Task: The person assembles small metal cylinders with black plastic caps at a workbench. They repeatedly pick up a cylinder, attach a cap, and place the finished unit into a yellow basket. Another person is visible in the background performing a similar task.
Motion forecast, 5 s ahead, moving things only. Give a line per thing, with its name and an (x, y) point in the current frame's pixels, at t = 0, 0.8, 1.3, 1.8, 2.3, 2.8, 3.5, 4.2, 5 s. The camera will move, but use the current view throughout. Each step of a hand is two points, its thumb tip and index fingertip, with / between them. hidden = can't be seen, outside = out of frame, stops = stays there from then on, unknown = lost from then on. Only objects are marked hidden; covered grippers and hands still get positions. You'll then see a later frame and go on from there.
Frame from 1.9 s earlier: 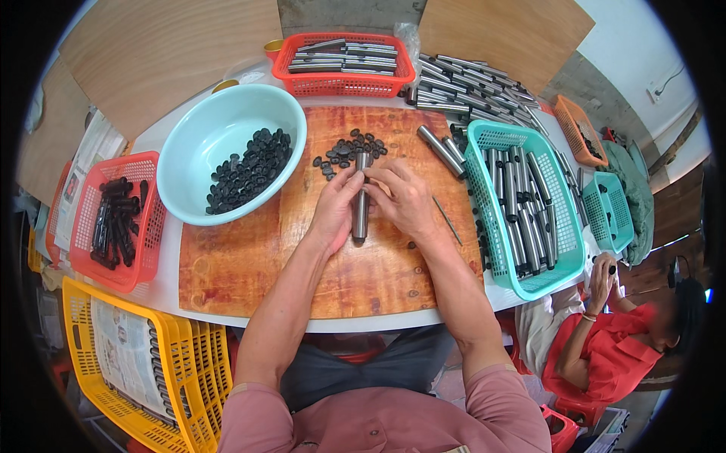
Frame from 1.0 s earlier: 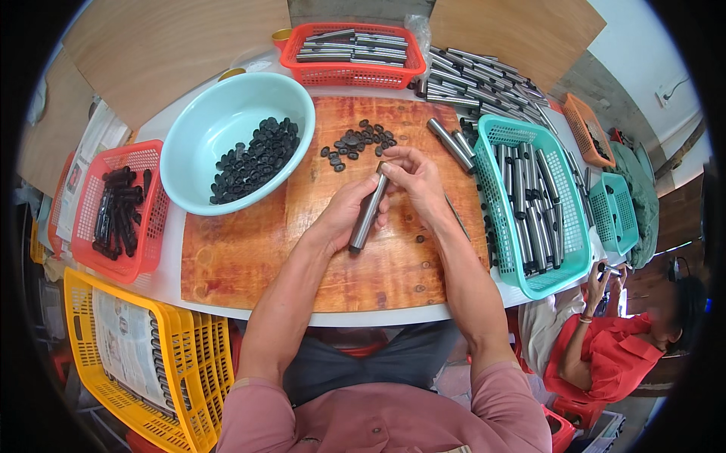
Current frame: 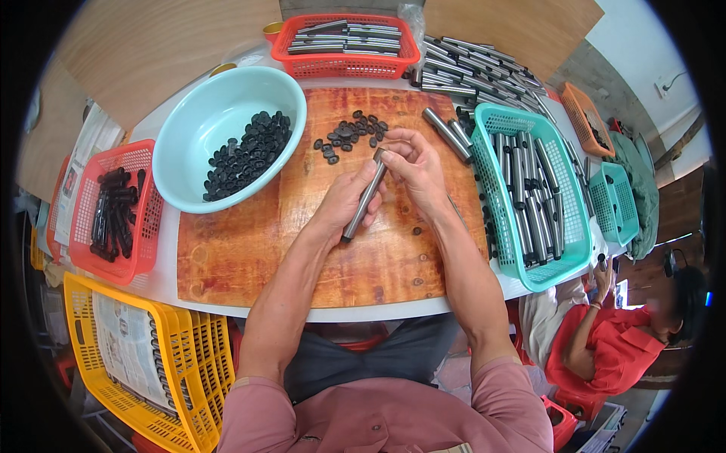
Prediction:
metal cylinder with black end: (364, 197) (366, 195) (368, 171) (337, 190) (336, 200) (340, 201) (338, 209) (318, 225) (148, 400)
left hand: (370, 159)/(383, 190) (374, 166)/(387, 184) (374, 172)/(378, 178) (341, 202)/(336, 190) (344, 210)/(338, 192) (349, 210)/(341, 197) (351, 212)/(343, 202) (312, 204)/(324, 210) (139, 395)/(127, 388)
right hand: (384, 154)/(388, 135) (389, 154)/(392, 131) (393, 148)/(392, 130) (364, 180)/(355, 162) (366, 191)/(355, 172) (352, 166)/(353, 163) (347, 153)/(353, 155) (376, 132)/(373, 141) (380, 128)/(383, 139)

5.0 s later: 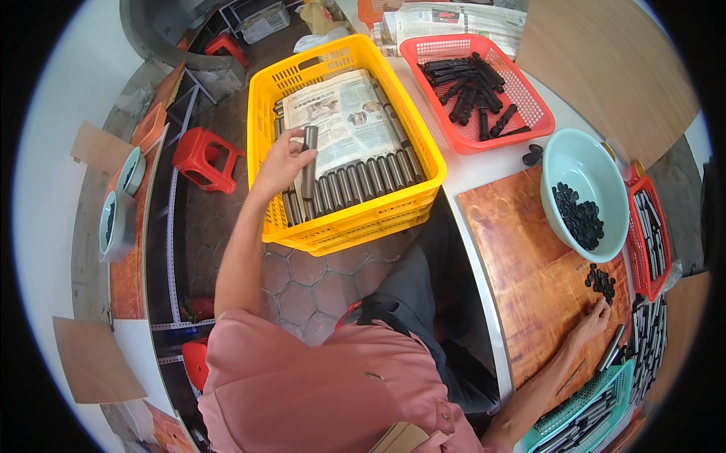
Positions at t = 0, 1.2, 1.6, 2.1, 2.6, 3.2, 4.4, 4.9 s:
metal cylinder with black end: (309, 163) (326, 191) (308, 189) (302, 206) (300, 207) (303, 203) hidden hidden
metal cylinder with black end: (611, 348) (611, 348) (611, 348) (611, 348) (611, 348) (611, 348) (608, 342) (605, 301)
left hand: (317, 155)/(310, 137) (335, 163)/(322, 166) (311, 160)/(302, 166) (302, 186)/(300, 185) (300, 188)/(299, 189) (298, 166)/(292, 167) (524, 317)/(525, 315) (604, 298)/(610, 292)
right hand: (605, 298)/(597, 303) (602, 297)/(594, 301) (603, 297)/(596, 302) (602, 297)/(595, 302) (602, 296)/(594, 302) (599, 299)/(598, 299) (599, 349)/(603, 350) (596, 309)/(600, 297)

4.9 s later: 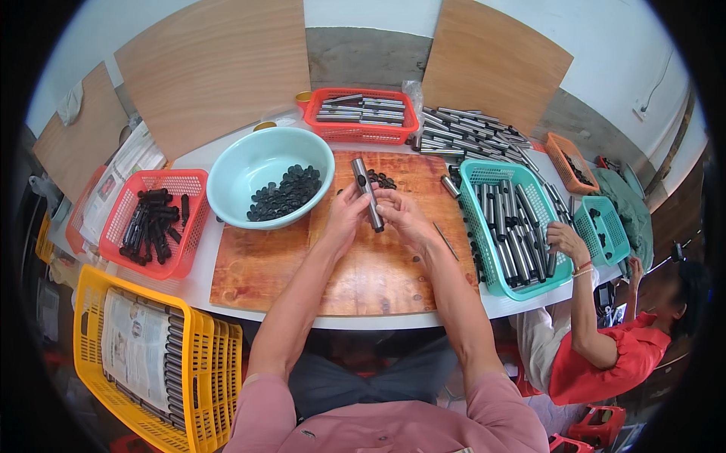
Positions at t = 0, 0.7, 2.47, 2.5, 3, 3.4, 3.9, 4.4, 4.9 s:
metal cylinder with black end: (368, 195) (357, 205) (352, 211) (352, 212) (356, 213) (364, 216) (367, 215) (366, 216) (367, 225)
small black oval cap: hidden hidden (383, 193) (383, 193) (380, 208) (369, 205) (367, 208) (366, 211) hidden
left hand: (369, 193)/(372, 181) (364, 204)/(368, 193) (342, 196)/(361, 195) (343, 196)/(362, 195) (348, 201)/(364, 199) (353, 204)/(365, 204) (357, 205)/(368, 202) (356, 202)/(368, 205) (361, 208)/(376, 219)
right hand: (378, 204)/(372, 194) (370, 222)/(364, 212) (387, 195)/(386, 189) (387, 197)/(386, 191) (384, 212)/(387, 205) (372, 212)/(376, 199) (370, 215)/(373, 204) (367, 216)/(370, 206) (373, 201)/(374, 194)

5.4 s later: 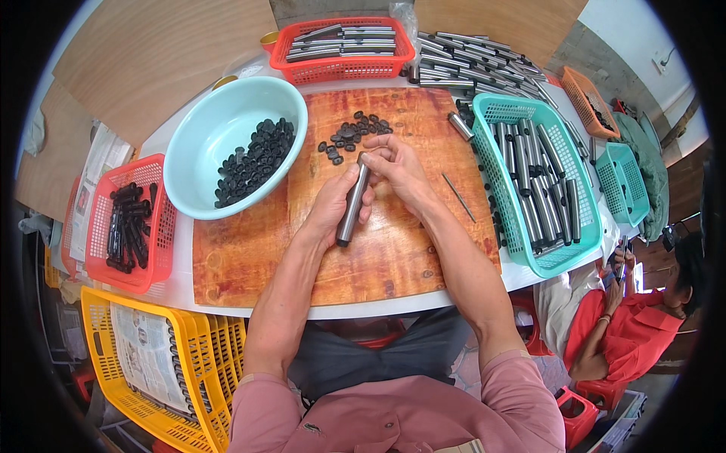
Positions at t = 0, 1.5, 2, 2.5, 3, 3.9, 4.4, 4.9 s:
metal cylinder with black end: (354, 202) (359, 199) (359, 199) (361, 193) (354, 184) (354, 205) (350, 218) (357, 225)
left hand: (354, 162)/(376, 180) (360, 167)/(379, 182) (357, 167)/(379, 185) (365, 171)/(379, 180) (359, 192)/(354, 176) (357, 213)/(357, 194) (362, 222)/(358, 207) (363, 230)/(359, 215)
right hand: (365, 155)/(368, 145) (370, 154)/(376, 135) (372, 157)/(374, 137) (379, 155)/(379, 131) (371, 168)/(366, 156) (365, 190)/(357, 179) (351, 170)/(358, 167) (355, 176)/(362, 172)

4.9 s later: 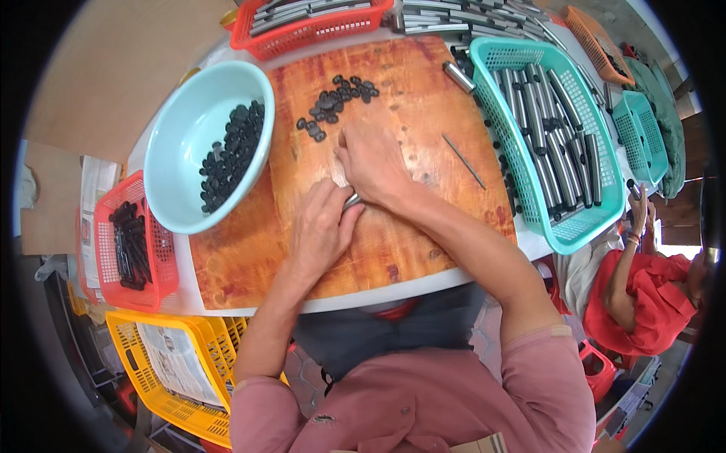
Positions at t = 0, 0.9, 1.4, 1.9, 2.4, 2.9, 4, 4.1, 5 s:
metal cylinder with black end: (351, 202) (352, 201) (338, 185) (320, 206) (321, 215) (323, 213) (325, 206) stops
left hand: (357, 206)/(350, 192) (357, 208)/(351, 193) (344, 187)/(336, 173) (297, 183)/(325, 177) (307, 185)/(330, 184) (317, 187)/(334, 188) (312, 193)/(327, 176) stops
right hand: (342, 146)/(349, 141) (348, 147)/(355, 140) (375, 108)/(377, 117) (354, 171)/(359, 168) (354, 174)/(359, 171) (353, 174)/(358, 170) (373, 175)/(360, 169) (372, 173)/(362, 164) (359, 181)/(367, 169)

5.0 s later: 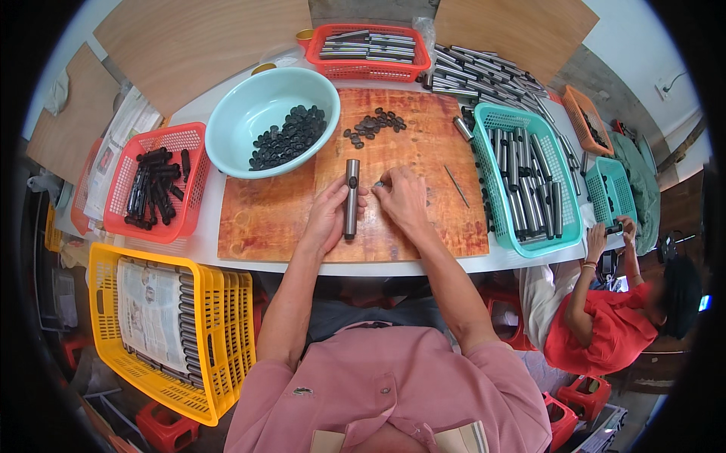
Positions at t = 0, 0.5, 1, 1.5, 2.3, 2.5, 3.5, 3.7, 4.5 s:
metal cylinder with black end: (352, 199) (352, 200) (354, 203) (351, 206) (353, 211) (353, 211) (372, 197) (373, 199) (365, 205)
small black oval cap: (378, 185) (365, 182) (357, 187) (356, 191) hidden hidden hidden hidden hidden
left hand: (345, 185)/(356, 176) (346, 186)/(356, 174) (349, 187)/(355, 172) (348, 185)/(358, 181) (358, 183)/(367, 197) (360, 186)/(367, 201) (372, 206)/(375, 189) (373, 207)/(375, 190) (376, 210)/(374, 197)
right hand: (378, 189)/(386, 181) (369, 190)/(373, 179) (363, 193)/(364, 184) (359, 196)/(361, 183) (366, 180)/(369, 164) (368, 181)/(371, 163) (390, 194)/(384, 177) (393, 198)/(386, 180) (370, 160)/(375, 157)

